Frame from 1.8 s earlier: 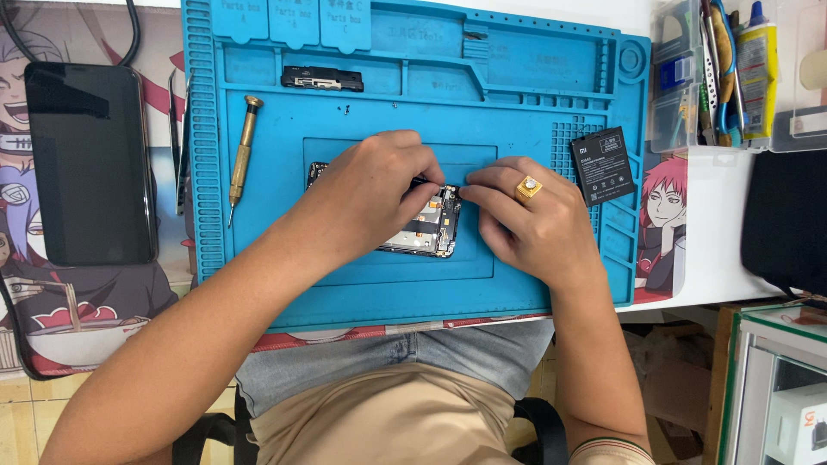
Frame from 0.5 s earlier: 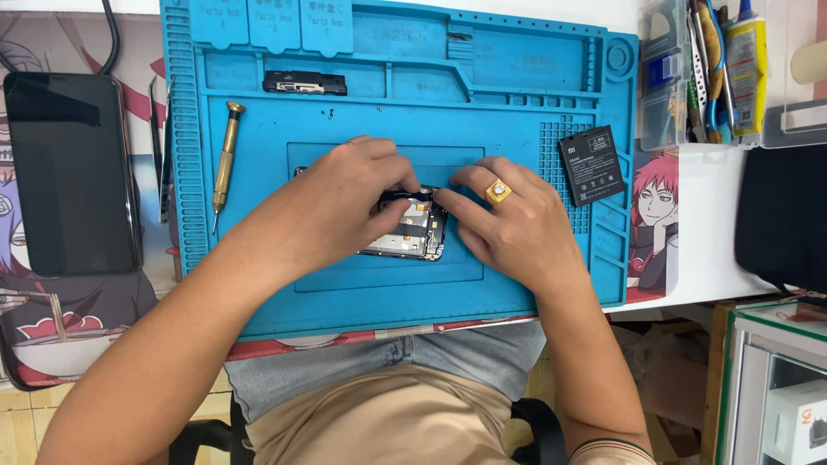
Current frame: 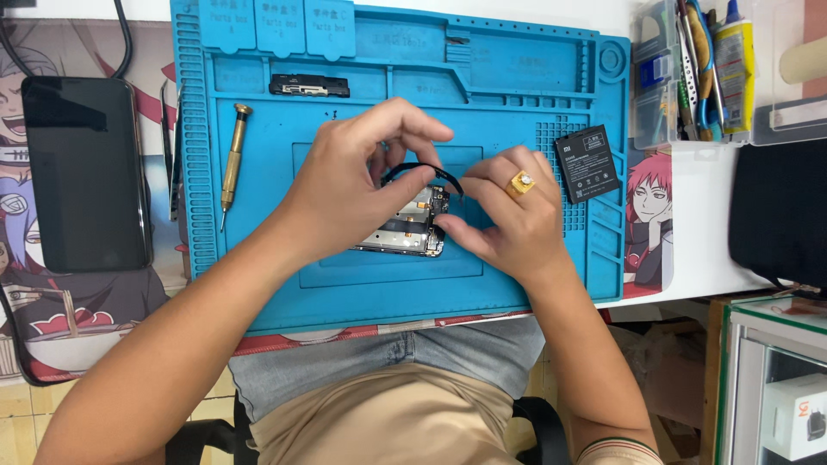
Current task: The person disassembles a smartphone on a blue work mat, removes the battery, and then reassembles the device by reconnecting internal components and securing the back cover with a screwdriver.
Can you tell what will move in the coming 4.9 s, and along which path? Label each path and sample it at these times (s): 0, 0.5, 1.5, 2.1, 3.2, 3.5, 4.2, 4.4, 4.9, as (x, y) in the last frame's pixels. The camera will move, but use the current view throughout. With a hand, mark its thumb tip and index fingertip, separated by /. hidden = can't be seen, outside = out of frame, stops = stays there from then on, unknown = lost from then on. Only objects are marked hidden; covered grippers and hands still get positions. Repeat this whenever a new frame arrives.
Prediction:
opened smartphone chassis: (388, 216) (388, 216) (388, 216) (388, 216) (386, 221) (388, 218) (364, 216) stops
thin black flex cable: (424, 168) (435, 196) hidden hidden (397, 195) (401, 198) (343, 196) (344, 195) (353, 192)
left hand: (426, 168)/(445, 142) (436, 174)/(435, 144) (413, 197)/(405, 198) (410, 199)/(405, 197) (379, 190)/(398, 195) (369, 185)/(363, 198) (327, 156)/(337, 162) (340, 168)/(337, 176) (345, 178)/(336, 182)
right hand: (435, 219)/(461, 192) (408, 185)/(401, 156) (453, 204)/(448, 192) (456, 207)/(441, 199) (420, 235)/(413, 203) (411, 235)/(413, 200) (356, 238)/(365, 195) (360, 237)/(361, 190) (360, 232)/(360, 189)

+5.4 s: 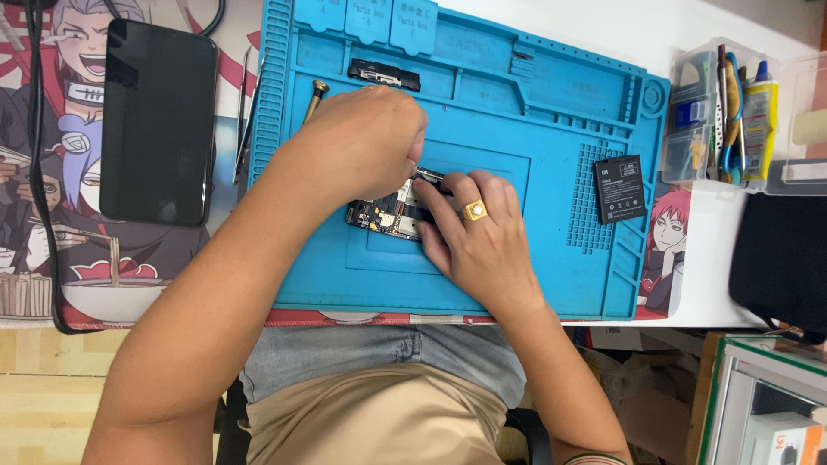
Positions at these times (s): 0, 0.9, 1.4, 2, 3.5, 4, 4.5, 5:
opened smartphone chassis: (412, 207) (519, 132) (503, 128) (489, 211) stops
black Mi phone battery: (619, 189) (619, 189) (619, 189) (626, 174) (450, 156) (450, 150) (439, 151) (445, 166)
thin black flex cable: (432, 180) (463, 228) stops
left hand: (403, 162)/(401, 169) (493, 154)/(493, 89) (487, 132)/(503, 83) (483, 208)/(505, 178) (458, 135)/(484, 127) (496, 141)/(486, 135) (485, 136)/(473, 143) (478, 154)/(471, 168)
right hand: (417, 220)/(419, 182) (497, 138)/(529, 104) (523, 123)/(510, 94) (604, 163)/(676, 130) (520, 134)/(520, 138) (499, 153)/(503, 126) (485, 152)/(489, 122) (498, 148)/(486, 159)

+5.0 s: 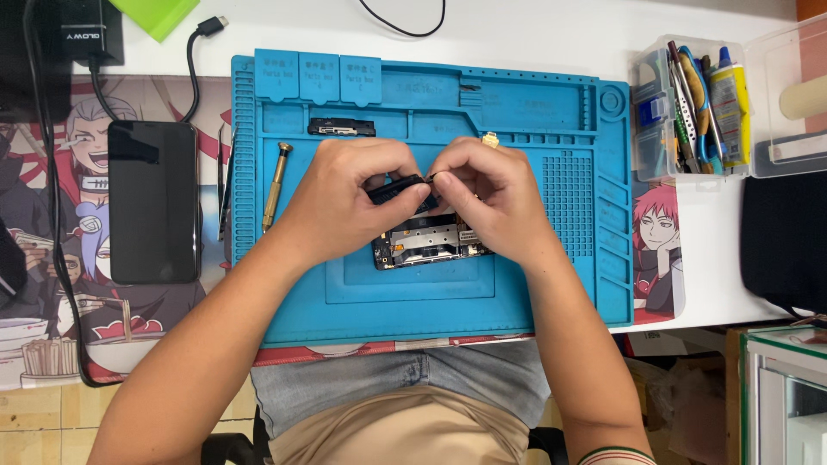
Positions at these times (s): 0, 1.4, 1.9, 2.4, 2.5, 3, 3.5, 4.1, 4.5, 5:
opened smartphone chassis: (434, 238) (445, 223) (447, 226) (445, 226) (445, 225) (441, 225) stops
black Mi phone battery: (401, 195) (434, 228) (439, 227) (438, 226) (439, 226) (435, 224) (431, 223) stops
left hand: (417, 183)/(410, 196) (410, 269)/(419, 218) (415, 270)/(424, 223) (419, 267)/(428, 216) (421, 270)/(429, 216) (423, 256)/(428, 218) (421, 257)/(422, 222) (422, 257)/(420, 221) stops
right hand: (438, 173)/(428, 185) (536, 126)/(548, 137) (473, 198)/(476, 190) (470, 195)/(473, 197) (468, 195)/(472, 196) (460, 198)/(471, 196) (461, 202)/(472, 196) (456, 202)/(468, 197) (461, 199)/(468, 202) (464, 198)/(472, 204)

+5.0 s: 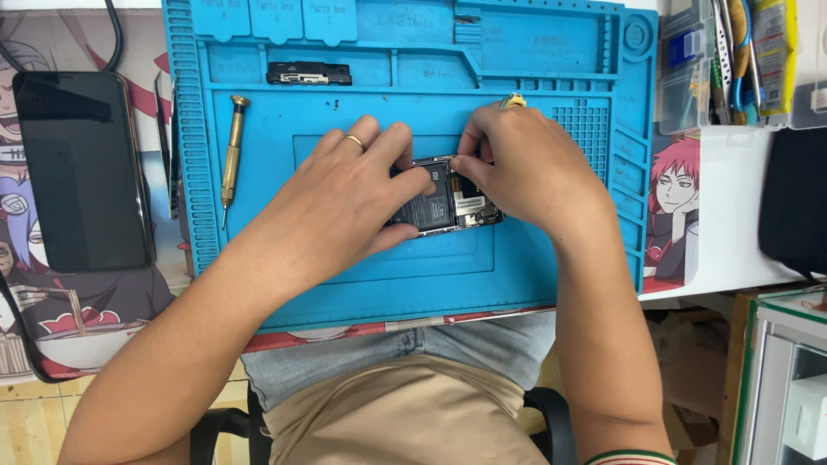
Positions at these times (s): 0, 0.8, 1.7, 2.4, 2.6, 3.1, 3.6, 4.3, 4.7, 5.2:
opened smartphone chassis: (430, 198) (426, 196) (472, 131) (506, 169) (497, 185) (452, 196) stops
black Mi phone battery: (417, 199) (419, 196) (436, 197) stops
black phone speaker module: (309, 74) (309, 74) (309, 74) (316, 74) (339, 76) (327, 90) (331, 38) (356, 185) (353, 211) (353, 212)
left hand: (407, 231)/(404, 195) (410, 238)/(417, 164) (393, 109)/(402, 132) (299, 56)/(302, 50) (318, 60)/(327, 68) (287, 62)/(292, 65) (314, 46)/(319, 35) (379, 183)/(370, 172) stops
right hand: (461, 161)/(470, 169) (430, 217)/(485, 161) (462, 163)/(497, 99) (524, 183)/(593, 129) (530, 198)/(585, 122) (484, 213)/(504, 159) (421, 98)/(403, 84) (407, 152)/(407, 154) stops

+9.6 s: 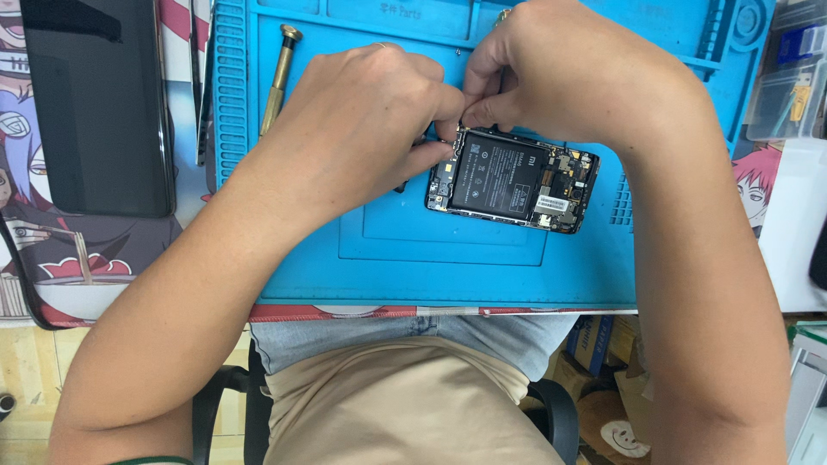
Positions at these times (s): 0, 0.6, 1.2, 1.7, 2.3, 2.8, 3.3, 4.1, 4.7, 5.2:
right hand: (471, 123)/(470, 119) (478, 120)/(478, 117) (471, 121)/(470, 115) (467, 124)/(475, 121) (469, 125)/(476, 119) (472, 124)/(478, 118) (468, 128)/(473, 116) (482, 129)/(468, 124) (472, 142)/(468, 124) (473, 142)/(467, 123)

